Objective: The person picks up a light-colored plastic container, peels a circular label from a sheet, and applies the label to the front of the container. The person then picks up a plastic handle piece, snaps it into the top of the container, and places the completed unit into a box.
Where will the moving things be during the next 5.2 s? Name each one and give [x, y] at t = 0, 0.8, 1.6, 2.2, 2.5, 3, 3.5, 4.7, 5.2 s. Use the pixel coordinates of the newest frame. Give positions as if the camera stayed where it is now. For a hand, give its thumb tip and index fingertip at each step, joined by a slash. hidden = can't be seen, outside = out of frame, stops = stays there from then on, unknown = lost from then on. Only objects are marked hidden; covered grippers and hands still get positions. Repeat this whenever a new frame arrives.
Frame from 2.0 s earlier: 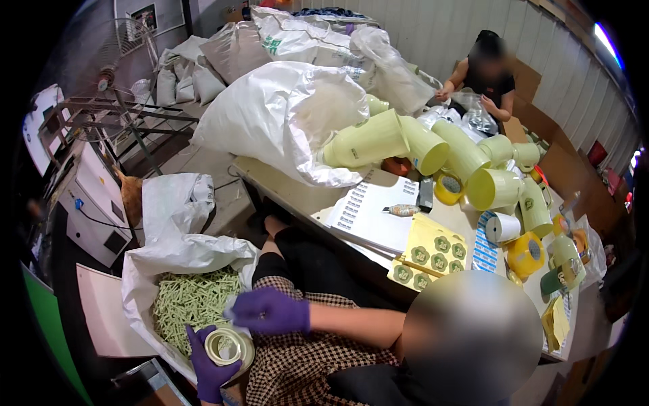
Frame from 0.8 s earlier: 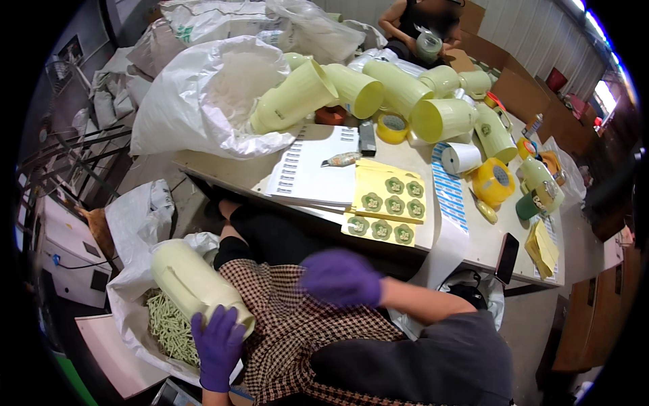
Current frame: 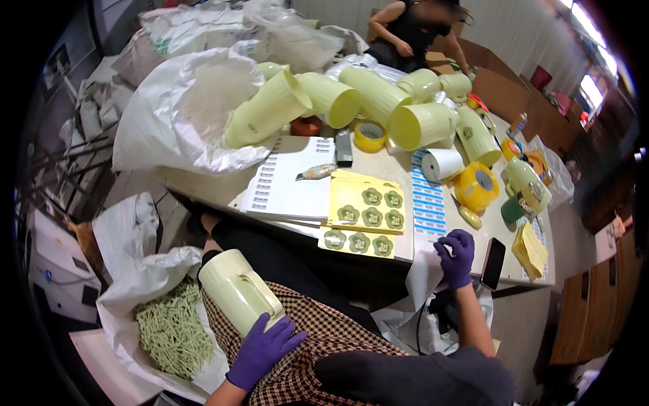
pale green plastic thermos shell: [239, 292] [252, 295] [217, 297] [260, 312] [244, 317] [246, 311] [246, 311] [244, 311] [238, 341]
small tape-wrapped knife: [318, 172] [318, 172] [318, 172] [324, 167] [363, 170] [398, 218] [407, 213] [316, 260] [272, 330]
green flower-shaped sticker: hidden hidden hidden hidden hidden [399, 218] [399, 218] [303, 253] [258, 331]
blue and white barcode label: [442, 245] [237, 260] [183, 263] hidden hidden hidden hidden hidden hidden
left hand: [286, 342]/[306, 332] [286, 341]/[308, 332] [246, 349]/[248, 333] [212, 272]/[224, 265] [196, 276]/[210, 267] [206, 257]/[212, 235] [376, 239]/[380, 214] [224, 240]/[217, 228] [220, 297]/[205, 268]
right hand: [436, 244]/[441, 242] [233, 250]/[240, 257] [251, 258]/[261, 247] [334, 172]/[324, 156] [369, 178]/[359, 160] [402, 221]/[401, 207] [411, 225]/[408, 198] [326, 270]/[309, 258] [281, 334]/[260, 334]

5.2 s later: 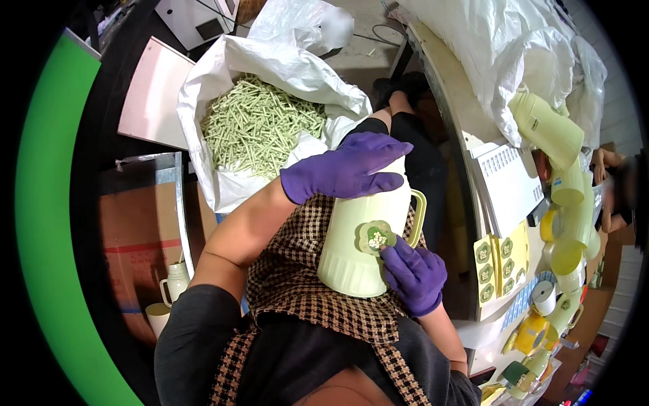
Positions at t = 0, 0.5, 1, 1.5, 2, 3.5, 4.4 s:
pale green plastic thermos shell: [363, 233] [359, 239] [366, 223] [394, 223] [394, 223] [381, 235] [382, 220]
small tape-wrapped knife: [386, 252] [385, 248] [445, 256] [542, 216] [536, 204] [413, 230] hidden
green flower-shaped sticker: [375, 239] [374, 237] [370, 215] hidden hidden hidden hidden
small black logo sticker: hidden hidden hidden hidden [530, 197] [400, 219] [400, 189]
left hand: [393, 182]/[412, 147] [377, 225]/[415, 151] [386, 187]/[387, 146] [425, 185]/[420, 180] [495, 229]/[505, 202] [405, 180]/[428, 163] [394, 190]/[409, 156]
right hand: [386, 262]/[382, 248] [390, 258]/[381, 246] [436, 263]/[444, 239] [535, 220]/[538, 214] [530, 209]/[532, 205] [406, 244]/[406, 223] [473, 231]/[489, 207]

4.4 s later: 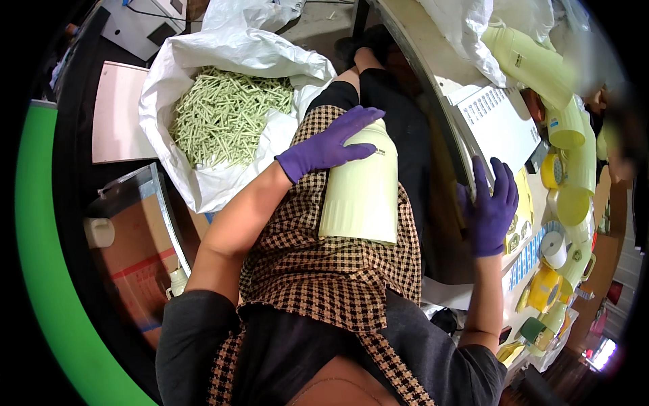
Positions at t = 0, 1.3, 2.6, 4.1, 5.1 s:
pale green plastic thermos shell: [363, 188] [300, 195] [354, 184] [412, 166] hidden
small black logo sticker: [377, 151] [276, 167] [364, 151] hidden hidden
left hand: [370, 154]/[381, 113] [288, 142]/[284, 121] [329, 185]/[345, 157] [223, 193]/[234, 190] [177, 314]/[170, 320]
right hand: [468, 187]/[481, 158] [361, 178]/[365, 170] [367, 223]/[382, 190] [432, 217]/[446, 194] [480, 162]/[473, 149]

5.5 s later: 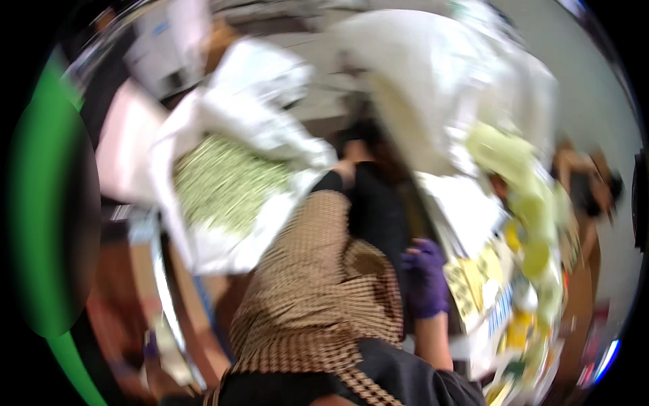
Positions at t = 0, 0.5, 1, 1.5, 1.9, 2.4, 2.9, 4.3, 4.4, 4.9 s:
pale green plastic thermos shell: [179, 320] [189, 266] [261, 258] [262, 240] [279, 238] [267, 224] [220, 183] [244, 288] [248, 285] [252, 260]
pale green plastic sprue: [180, 288] [200, 253] [226, 249] [262, 242] [337, 260] [284, 231] [229, 197] hidden hidden hidden
left hand: [156, 301]/[146, 298] [207, 280]/[202, 268] [277, 281]/[250, 228] [302, 256]/[271, 216] [325, 267]/[312, 223] [327, 268]/[329, 236] [234, 208]/[216, 182] [251, 293]/[227, 272] [255, 291]/[231, 265] [277, 282]/[240, 229]
right hand: [421, 254]/[420, 242] [293, 281]/[292, 238] [286, 262]/[282, 233] [308, 289]/[316, 259] [314, 277]/[312, 251] [310, 278]/[308, 256] [467, 140]/[468, 128] [363, 241]/[373, 230] [358, 242]/[370, 231] [278, 280]/[272, 268]

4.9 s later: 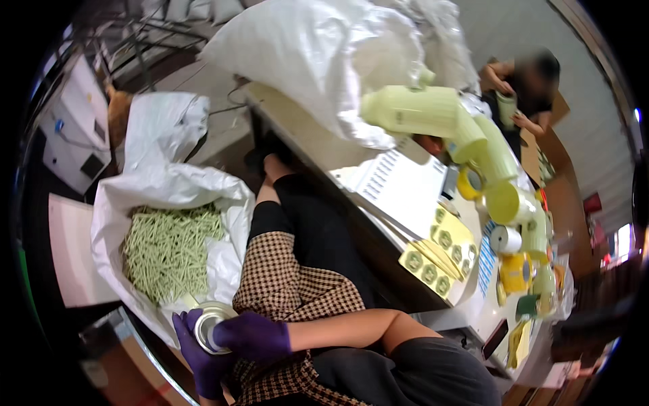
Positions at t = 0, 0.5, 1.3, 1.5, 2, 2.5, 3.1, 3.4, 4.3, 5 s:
pale green plastic thermos shell: [213, 325] [218, 318] [228, 316] [232, 317] [290, 275] [294, 273] [301, 271] [298, 275] [287, 299] [293, 257]
small tape-wrapped knife: [449, 207] [449, 207] [449, 207] [449, 207] [449, 207] [449, 207] [449, 207] [449, 207] [449, 207] [466, 205]
blue and white barcode label: hidden hidden hidden hidden hidden [476, 282] [347, 249] [311, 239] hidden hidden
left hand: [239, 343]/[182, 309] [243, 332]/[207, 304] [256, 330]/[211, 295] [251, 329]/[215, 290] [293, 340]/[302, 343] [296, 338]/[312, 341] [310, 338]/[328, 342] [313, 342]/[326, 343] [269, 231]/[269, 223] [451, 275]/[460, 255]
right hand: [226, 352]/[218, 342] [224, 332]/[220, 326] [236, 330]/[232, 324] [235, 342]/[230, 330] [470, 291]/[481, 281] [471, 285]/[476, 283] [359, 246]/[356, 245] [315, 231]/[316, 238] [439, 257]/[463, 242] [461, 208]/[461, 199]

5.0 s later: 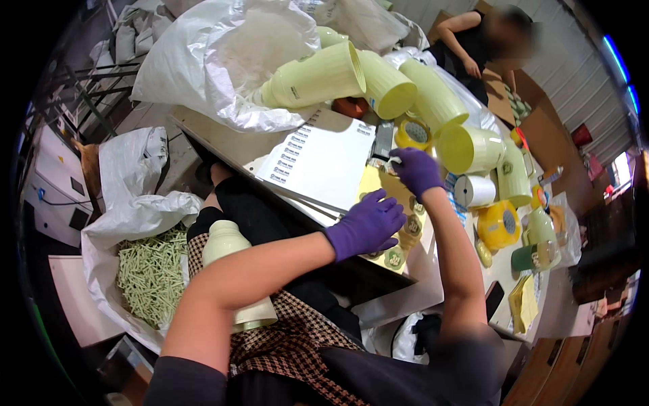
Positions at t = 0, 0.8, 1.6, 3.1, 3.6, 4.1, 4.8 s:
pale green plastic thermos shell: [231, 254] [231, 254] [231, 254] [226, 307] [226, 307] [240, 288] [243, 280]
small tape-wrapped knife: [396, 159] [409, 210] [424, 225] [258, 317] [251, 316] [289, 306] [287, 293]
green flower-shaped sticker: [412, 225] hidden [410, 222] [231, 312] [224, 310] [248, 274] hidden
left hand: [395, 240]/[400, 216] [394, 239]/[404, 216] [393, 240]/[405, 215] [169, 270]/[177, 256] [169, 272]/[178, 254] [189, 246]/[195, 235] [252, 353]/[248, 341]
right hand: [393, 164]/[392, 155] [418, 223]/[420, 217] [424, 230]/[425, 215] [263, 327]/[247, 316] [260, 325]/[241, 313] [281, 332]/[270, 281] [275, 300]/[267, 277]

